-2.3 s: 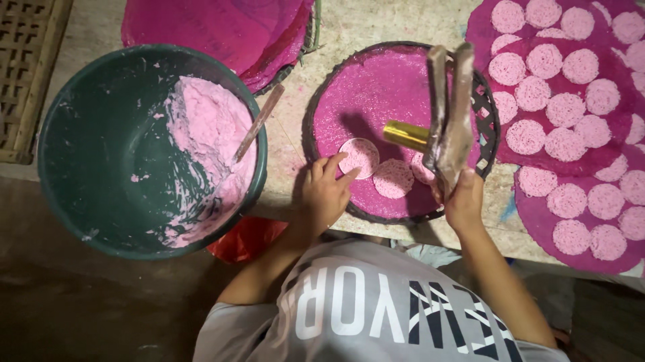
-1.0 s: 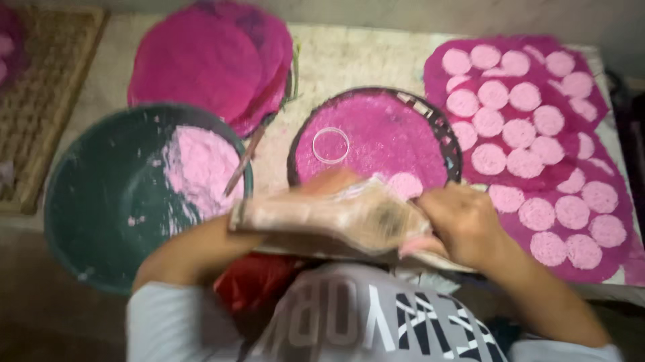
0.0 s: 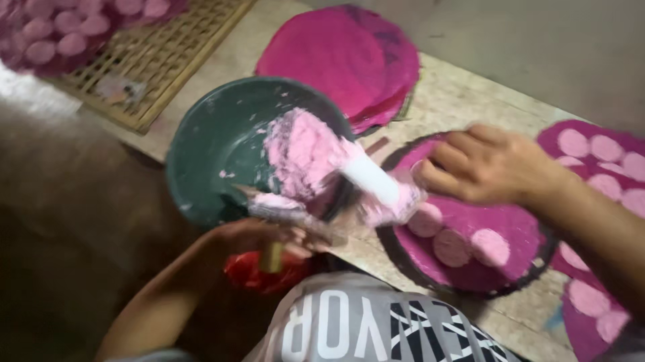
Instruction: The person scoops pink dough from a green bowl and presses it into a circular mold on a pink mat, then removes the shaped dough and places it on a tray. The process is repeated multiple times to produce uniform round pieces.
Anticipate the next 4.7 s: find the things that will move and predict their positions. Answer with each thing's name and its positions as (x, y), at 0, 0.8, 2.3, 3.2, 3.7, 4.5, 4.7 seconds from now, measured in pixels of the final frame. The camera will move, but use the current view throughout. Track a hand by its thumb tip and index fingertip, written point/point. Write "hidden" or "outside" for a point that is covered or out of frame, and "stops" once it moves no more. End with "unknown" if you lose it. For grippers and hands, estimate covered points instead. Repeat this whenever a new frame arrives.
wooden dough press with brass nozzle: (338, 206) (213, 205) (266, 180) (221, 144) (229, 151) (267, 180) (276, 186)
wooden spatula: (365, 156) (320, 143) (363, 128) (314, 185) (322, 181) (365, 159) (344, 183)
left hand: (270, 227)/(304, 231) (229, 210)/(244, 199) (274, 187)/(272, 164) (242, 154)/(223, 128) (246, 158)/(217, 129) (278, 194)/(276, 169) (292, 203)/(286, 175)
right hand: (426, 166)/(426, 163) (330, 150)/(330, 148) (337, 164)/(334, 154) (320, 195)/(306, 182) (325, 189)/(316, 179) (331, 186)/(317, 177) (313, 200)/(307, 191)

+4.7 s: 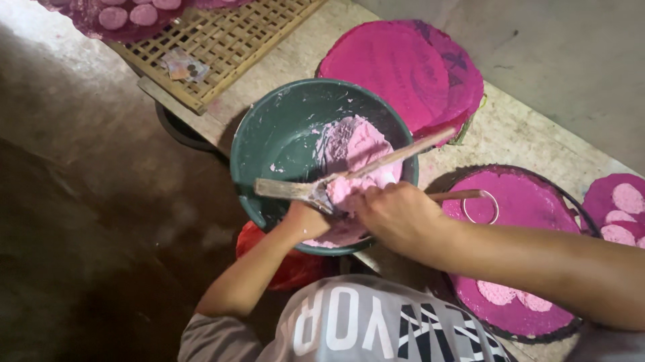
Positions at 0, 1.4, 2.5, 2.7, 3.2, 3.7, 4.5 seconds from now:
wooden dough press with brass nozzle: (333, 186) (295, 160) (296, 133) (306, 135) (292, 112) (483, 244) (512, 265)
wooden spatula: (418, 198) (489, 195) (365, 209) (380, 186) (419, 214) (405, 204) (405, 204)
left hand: (346, 206)/(344, 177) (310, 175)/(309, 167) (308, 137)/(295, 117) (325, 154)/(312, 128) (306, 153)/(303, 139) (415, 250)/(433, 238) (475, 269)/(497, 248)
right hand: (380, 209)/(375, 198) (431, 199)/(421, 188) (375, 217)/(366, 202) (375, 196)/(370, 182) (393, 210)/(394, 203) (564, 248)/(591, 180) (526, 348)/(509, 294)

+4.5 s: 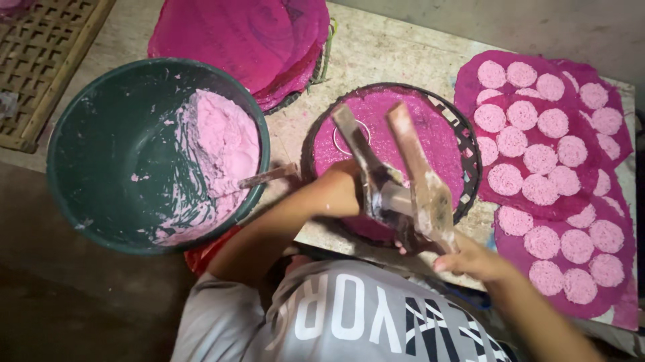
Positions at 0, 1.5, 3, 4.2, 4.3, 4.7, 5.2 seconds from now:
wooden dough press with brass nozzle: (405, 191) (478, 202) (365, 168) (367, 152) (368, 153) (374, 155) (503, 185)
white ring mold: (351, 137) (351, 137) (351, 137) (351, 137) (351, 137) (351, 137) (366, 180)
left hand: (372, 210)/(387, 181) (322, 186)/(330, 168) (296, 122)/(308, 121) (311, 105)/(322, 106) (310, 106)/(321, 107) (325, 117)/(336, 106) (365, 204)/(357, 150)
right hand: (433, 262)/(417, 215) (453, 269)/(445, 232) (400, 172)/(402, 211) (401, 167)/(412, 200) (401, 167)/(412, 202) (409, 184)/(397, 186) (516, 244)/(477, 214)

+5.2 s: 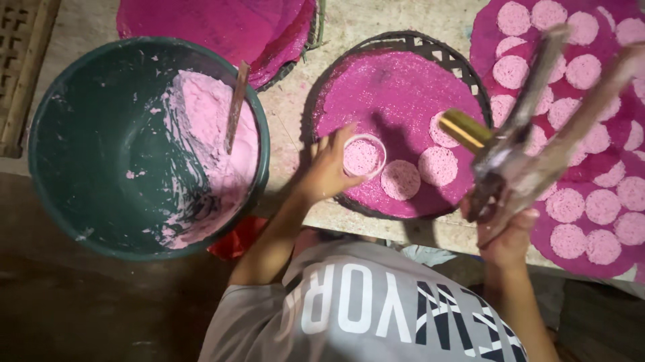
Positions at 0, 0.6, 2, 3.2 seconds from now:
wooden dough press with brass nozzle: (519, 151) (548, 159) (352, 130) (353, 123)
white ring mold: (364, 157) (343, 140) stops
left hand: (365, 178)/(353, 120) (328, 147)/(324, 123) (264, 90)/(284, 102) (270, 72)/(290, 85)
right hand: (533, 218)/(488, 183) (559, 224)/(513, 199) (386, 131)/(408, 162) (385, 123)/(403, 146)

